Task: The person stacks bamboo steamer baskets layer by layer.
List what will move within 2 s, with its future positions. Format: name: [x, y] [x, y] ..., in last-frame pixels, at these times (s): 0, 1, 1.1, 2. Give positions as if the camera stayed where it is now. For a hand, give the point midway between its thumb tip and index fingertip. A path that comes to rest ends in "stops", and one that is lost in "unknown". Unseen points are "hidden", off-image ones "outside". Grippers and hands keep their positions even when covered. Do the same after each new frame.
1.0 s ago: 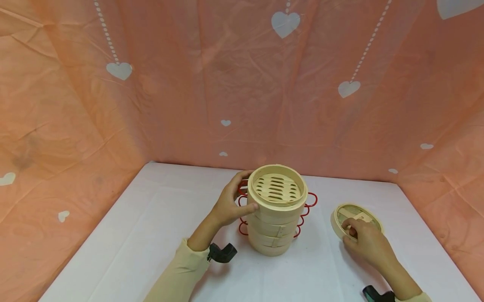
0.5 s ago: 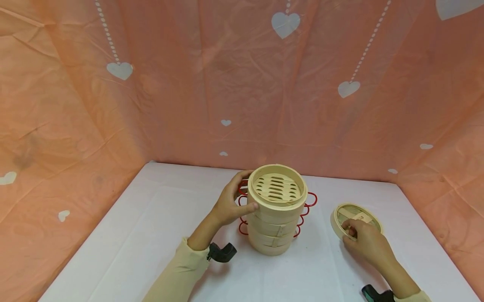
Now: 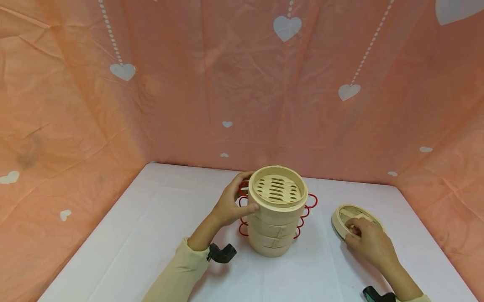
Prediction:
round bamboo steamer lid: [358, 223] [357, 211] [356, 210] [347, 183]
right hand: [346, 232] [348, 221] [348, 219] [343, 195]

